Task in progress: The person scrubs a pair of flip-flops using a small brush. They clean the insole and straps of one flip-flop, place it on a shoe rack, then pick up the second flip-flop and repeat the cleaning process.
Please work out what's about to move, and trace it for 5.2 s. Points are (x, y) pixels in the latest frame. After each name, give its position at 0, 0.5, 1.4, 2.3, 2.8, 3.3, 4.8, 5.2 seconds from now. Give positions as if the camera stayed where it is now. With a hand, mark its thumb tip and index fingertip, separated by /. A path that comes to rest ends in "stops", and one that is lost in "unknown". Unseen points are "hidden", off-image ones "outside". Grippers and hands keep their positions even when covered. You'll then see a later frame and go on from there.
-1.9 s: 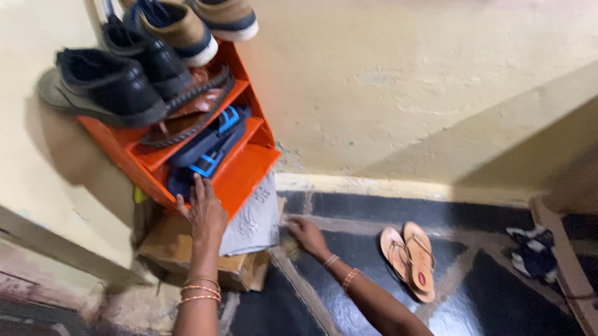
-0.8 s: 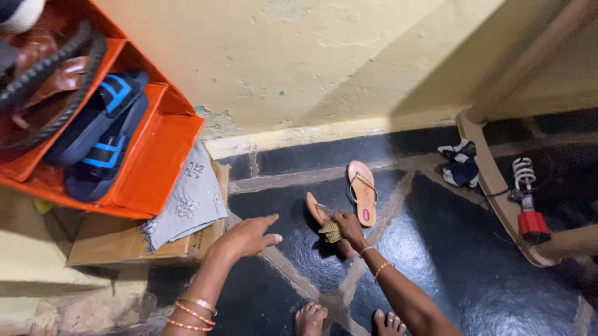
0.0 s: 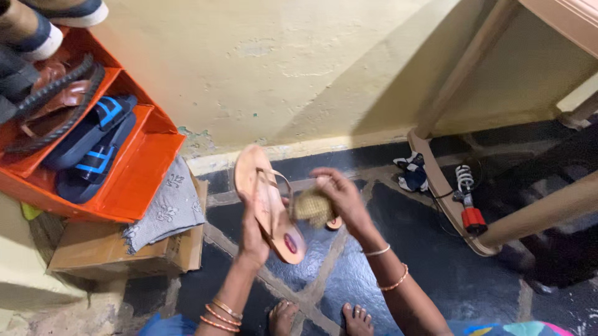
tan flip-flop with red heel logo: (267, 203) (284, 197) (262, 170) (245, 172) (253, 168) (278, 175) (273, 175) (281, 188)
yellow checked scrubbing cloth: (312, 208) (288, 191) (265, 193) (263, 234) (266, 217) (281, 192) (266, 187) (305, 131)
left hand: (240, 195)/(274, 186) (263, 196)/(291, 192) (245, 196)/(270, 187) (221, 182)/(252, 174) (231, 190)/(260, 178) (257, 187)/(287, 190) (232, 188)/(270, 185) (246, 203)/(273, 186)
right hand: (317, 183)/(310, 177) (291, 217)/(287, 196) (267, 214)/(260, 190) (271, 251)/(261, 230) (273, 233)/(263, 212) (285, 209)/(282, 188) (292, 204)/(272, 199) (324, 151)/(311, 133)

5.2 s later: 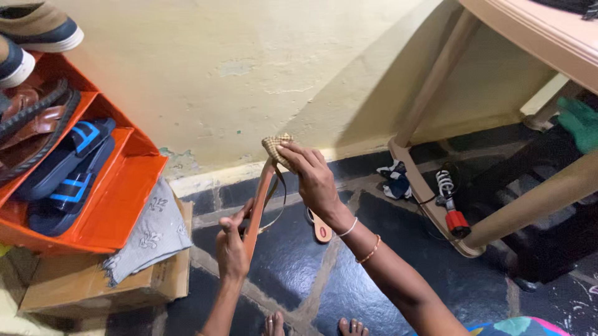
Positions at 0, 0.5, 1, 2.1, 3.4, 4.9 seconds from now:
tan flip-flop with red heel logo: (259, 207) (276, 192) (277, 205) (268, 204) (272, 208) (283, 220)
yellow checked scrubbing cloth: (278, 149) (301, 144) (288, 171) (297, 177) (279, 178) (278, 191)
left hand: (224, 225)/(251, 206) (278, 227)/(265, 202) (271, 221)/(278, 219) (255, 218)/(275, 215) (246, 213)/(277, 215) (259, 215)/(284, 225)
right hand: (298, 167)/(284, 151) (312, 161)/(303, 144) (300, 176)/(295, 177) (307, 184)/(299, 171) (287, 202)/(277, 189) (293, 191)/(288, 190)

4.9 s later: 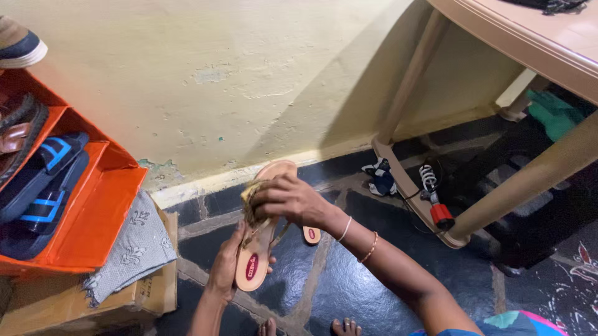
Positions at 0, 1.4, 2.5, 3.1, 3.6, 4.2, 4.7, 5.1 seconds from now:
tan flip-flop with red heel logo: (262, 227) (208, 203) (228, 206) (256, 218) (216, 203) (251, 199) (261, 203) (260, 208)
yellow checked scrubbing cloth: (254, 198) (228, 260) (250, 261) (276, 160) (262, 219) (248, 225) (273, 157) (273, 158)
left hand: (236, 224)/(264, 231) (182, 224)/(219, 211) (195, 222)/(218, 204) (248, 229)/(252, 209) (230, 227)/(228, 203) (265, 240)/(255, 212) (256, 247)/(246, 202) (279, 244)/(249, 209)
right hand: (270, 197)/(264, 196) (244, 265)/(230, 253) (263, 270)/(255, 270) (290, 168)/(282, 160) (280, 221)/(273, 214) (258, 235)/(247, 237) (284, 171)/(271, 165) (285, 174)/(271, 165)

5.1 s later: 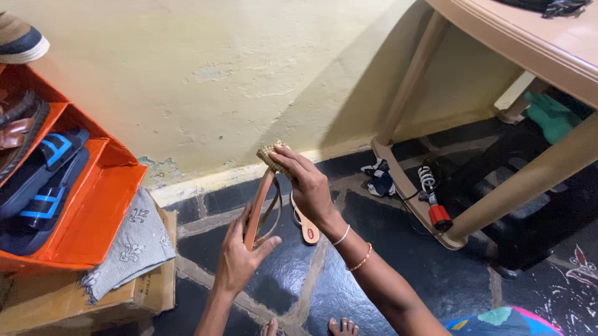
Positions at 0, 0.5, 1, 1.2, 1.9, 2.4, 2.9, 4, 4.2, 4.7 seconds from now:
tan flip-flop with red heel logo: (259, 205) (215, 200) (195, 208) (204, 214) (207, 218) (185, 207) (229, 191) (230, 207) (217, 209) (178, 231)
yellow checked scrubbing cloth: (273, 156) (232, 233) (238, 254) (240, 254) (256, 243) (245, 246) (257, 237) (229, 191) (218, 203) (230, 286)
left hand: (277, 242)/(247, 206) (199, 217)/(226, 205) (176, 215)/(208, 205) (193, 214)/(215, 213) (178, 212)/(211, 204) (207, 213)/(174, 198) (248, 220)/(210, 196) (211, 215)/(240, 219) (196, 224)/(219, 212) (154, 236)/(176, 224)
right hand: (284, 172)/(271, 162) (248, 269)/(227, 259) (258, 283)/(239, 280) (256, 282)/(237, 279) (261, 252)/(253, 238) (253, 245)/(244, 233) (266, 237)/(257, 223) (237, 216)/(228, 192) (227, 228)/(218, 210) (218, 256)/(212, 271)

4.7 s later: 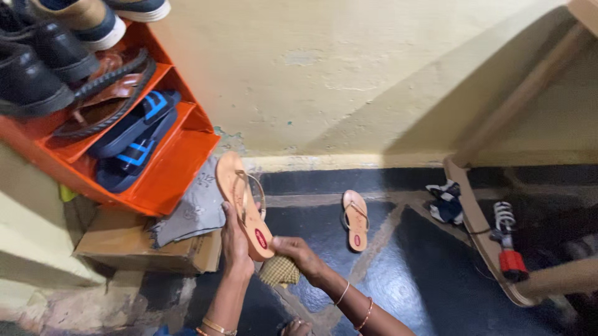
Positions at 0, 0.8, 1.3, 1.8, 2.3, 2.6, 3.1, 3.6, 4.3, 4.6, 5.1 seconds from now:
tan flip-flop with red heel logo: (245, 205) (187, 160) (178, 168) stops
tan flip-flop with red heel logo: (355, 220) (355, 220) (355, 220) (349, 211) (354, 218) (343, 237) (320, 214) (282, 203) (303, 209) (293, 200) (299, 196)
yellow checked scrubbing cloth: (279, 271) (184, 203) (197, 223) (343, 237) (341, 242) (342, 252) (329, 246) (360, 213) (302, 182) (304, 201) (308, 179)
left hand: (226, 205)/(243, 199) (284, 203)/(282, 194) (285, 205)/(284, 194) (295, 210)/(294, 200) (321, 222)/(322, 216) (324, 228)/(320, 218) (303, 218)/(309, 217) (269, 205)/(300, 202) (279, 223)/(307, 206) (267, 215)/(300, 203) (279, 217)/(303, 200)
right hand: (275, 239)/(265, 251) (175, 190)/(186, 193) (193, 209)/(200, 209) (338, 219)/(353, 216) (344, 217)/(347, 220) (337, 234)/(335, 241) (329, 224)/(326, 224) (364, 213)/(365, 195) (293, 218)/(302, 188) (292, 235)/(295, 206) (289, 222)/(312, 186)

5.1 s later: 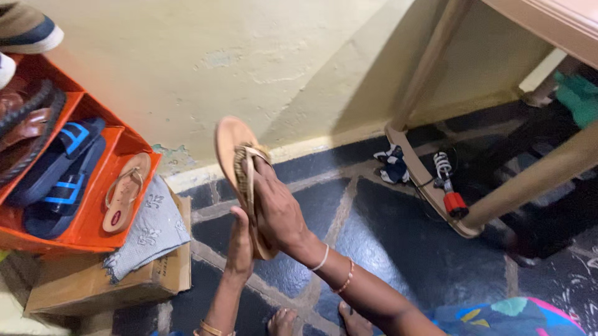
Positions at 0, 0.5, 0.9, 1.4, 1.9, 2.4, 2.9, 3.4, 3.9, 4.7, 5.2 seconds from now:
tan flip-flop with red heel logo: (246, 187) (250, 177) (252, 165) (205, 170) (203, 159) (200, 164) (204, 165) (196, 169) (230, 180) (250, 184) (252, 184)
yellow checked scrubbing cloth: (249, 168) (243, 182) (246, 153) (241, 203) (243, 211) (243, 229) (241, 226) (241, 211) (246, 165) (262, 146) (259, 168)
left hand: (231, 211)/(255, 191) (233, 205)/(253, 192) (238, 203)/(261, 191) (210, 205)/(237, 191) (206, 200)/(234, 182) (207, 200)/(235, 183) (210, 202)/(237, 189) (212, 205)/(239, 192) (218, 203)/(242, 195) (232, 201)/(268, 209) (237, 200)/(270, 212)
right hand: (240, 212)/(253, 174) (247, 204)/(239, 178) (245, 187)/(245, 153) (254, 232)/(239, 209) (253, 238)/(243, 215) (253, 248)/(236, 224) (250, 245)/(233, 225) (250, 230)/(236, 208) (259, 172)/(236, 172) (275, 155)/(266, 157) (271, 173)/(262, 175)

